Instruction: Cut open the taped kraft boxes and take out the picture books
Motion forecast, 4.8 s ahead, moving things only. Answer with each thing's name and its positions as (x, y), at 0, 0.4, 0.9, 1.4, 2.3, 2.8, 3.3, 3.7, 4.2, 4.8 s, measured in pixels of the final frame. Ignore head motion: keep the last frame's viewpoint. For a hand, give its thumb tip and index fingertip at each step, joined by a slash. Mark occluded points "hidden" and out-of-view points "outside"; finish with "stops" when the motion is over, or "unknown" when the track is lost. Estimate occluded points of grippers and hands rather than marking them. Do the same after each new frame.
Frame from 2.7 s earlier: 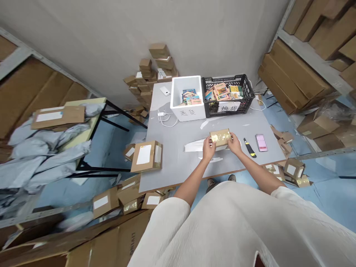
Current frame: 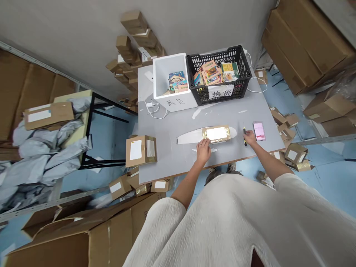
black and yellow utility knife: (245, 136) (221, 130) (217, 133) (215, 133) (229, 130) (233, 131) (248, 126) (244, 134) (240, 131) (240, 133)
left hand: (208, 148)/(211, 139) (209, 149)/(213, 140) (210, 150)/(213, 140) (211, 148)/(213, 138) (211, 149)/(213, 138) (211, 148)/(212, 137) (213, 147)/(212, 138) (224, 140)/(221, 133) stops
right hand: (244, 134)/(245, 131) (224, 131)/(222, 129) (219, 135)/(216, 133) (217, 134)/(216, 133) (233, 131)/(230, 132) (238, 132)/(234, 131) (249, 128)/(247, 127) (245, 134)/(243, 135) (240, 133)/(239, 132) (238, 133)/(239, 136)

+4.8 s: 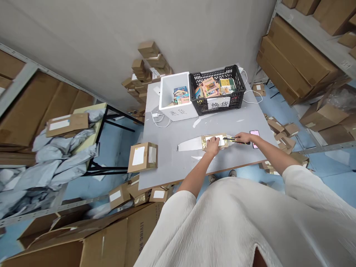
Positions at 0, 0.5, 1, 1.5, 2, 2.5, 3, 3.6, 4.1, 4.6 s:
black and yellow utility knife: (236, 140) (239, 144) (242, 143) (237, 142) (242, 135) (223, 133) (224, 141) (231, 142) (234, 138) (230, 140)
left hand: (220, 148)/(219, 141) (220, 148)/(220, 141) (221, 147)/(220, 138) (217, 140)/(219, 133) (217, 141)/(218, 134) (215, 150)/(215, 141) (212, 143)/(209, 139) (215, 152)/(220, 140) (216, 149)/(219, 143) (216, 151)/(219, 144)
right hand: (235, 141)/(237, 143) (237, 145)/(239, 148) (238, 143)/(241, 145) (237, 144)/(233, 140) (242, 139)/(240, 133) (223, 136)/(222, 134) (223, 143)/(223, 142) (227, 139)/(228, 141) (234, 141)/(234, 141) (232, 140)/(231, 141)

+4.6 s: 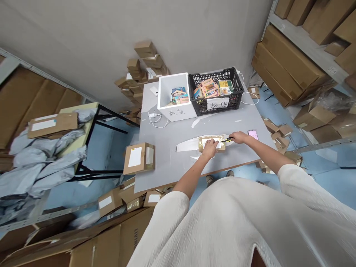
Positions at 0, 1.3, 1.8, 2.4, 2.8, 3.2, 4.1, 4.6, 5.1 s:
black and yellow utility knife: (229, 139) (233, 144) (232, 142) (238, 135) (226, 139) (230, 138) (231, 136) (219, 142) (216, 142)
left hand: (215, 150)/(218, 144) (215, 143)/(217, 135) (212, 144)/(217, 135) (215, 144)/(216, 137) (208, 152)/(202, 140) (208, 146)/(202, 138) (207, 147)/(204, 141) (207, 154)/(210, 149) (207, 154)/(211, 149)
right hand: (231, 140)/(230, 141) (233, 146)/(230, 142) (233, 144)/(230, 140) (239, 138)/(238, 133) (226, 142)/(225, 140) (229, 140)/(230, 139) (230, 137)/(230, 136) (219, 142)/(219, 143) (215, 143)/(217, 144)

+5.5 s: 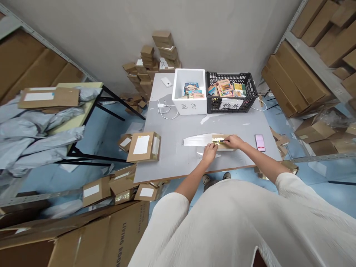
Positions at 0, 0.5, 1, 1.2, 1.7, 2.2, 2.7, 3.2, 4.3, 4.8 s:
black and yellow utility knife: (224, 142) (225, 141) (227, 140) (230, 141) (250, 139) (245, 144) (243, 144) (240, 142) (245, 146) (244, 145)
left hand: (216, 149)/(218, 146) (215, 151)/(220, 145) (214, 150)/(220, 146) (215, 150)/(220, 146) (216, 150)/(219, 145) (228, 148)/(229, 143) (227, 150)/(229, 143) (227, 150)/(229, 144) (227, 142)/(229, 137) (227, 142)/(230, 135)
right hand: (224, 141)/(225, 144) (225, 141)/(227, 144) (226, 141)/(228, 144) (229, 142)/(232, 143) (248, 140)/(252, 143) (247, 143)/(246, 147) (245, 145)/(243, 145) (243, 141)/(241, 142) (246, 148)/(244, 145) (245, 147)/(242, 144)

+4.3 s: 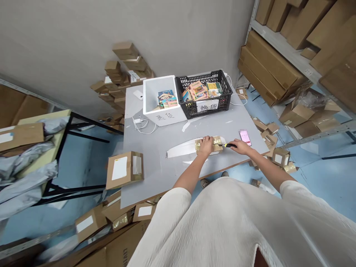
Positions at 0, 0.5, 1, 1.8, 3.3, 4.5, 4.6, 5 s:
small taped kraft box: (209, 145) (209, 145) (208, 145) (207, 144) (201, 145) stops
black and yellow utility knife: (229, 145) (228, 144) (230, 136) (217, 143) (219, 145) (225, 147) stops
left hand: (210, 145)/(213, 140) (210, 145)/(213, 137) (212, 146)/(213, 138) (204, 147)/(201, 142) (203, 153)/(207, 143) stops
right hand: (231, 147)/(228, 144) (230, 147)/(227, 143) (232, 140)/(230, 135) (216, 145)/(216, 144) (216, 143)/(216, 145) (222, 149)/(226, 150) stops

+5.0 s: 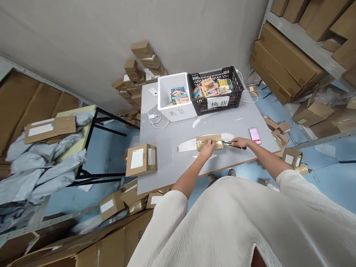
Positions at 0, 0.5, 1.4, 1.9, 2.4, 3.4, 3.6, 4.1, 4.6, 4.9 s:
black and yellow utility knife: (233, 144) (231, 140) (230, 142) (229, 142) (235, 132) (234, 139) stops
left hand: (211, 149)/(217, 142) (212, 141)/(214, 133) (213, 140)/(214, 134) (213, 140)/(213, 134) (213, 142)/(212, 135) (200, 148)/(197, 142) (201, 149)/(197, 140) (201, 148)/(202, 147) (205, 155)/(211, 146) (203, 155)/(199, 143)
right hand: (230, 146)/(233, 148) (232, 139)/(231, 141) (231, 144)/(228, 140) (229, 144)/(227, 140) (237, 136)/(237, 131) (223, 139)/(221, 135) (222, 136)/(222, 131) (217, 134)/(216, 131) (216, 140)/(215, 132) (216, 140)/(215, 133)

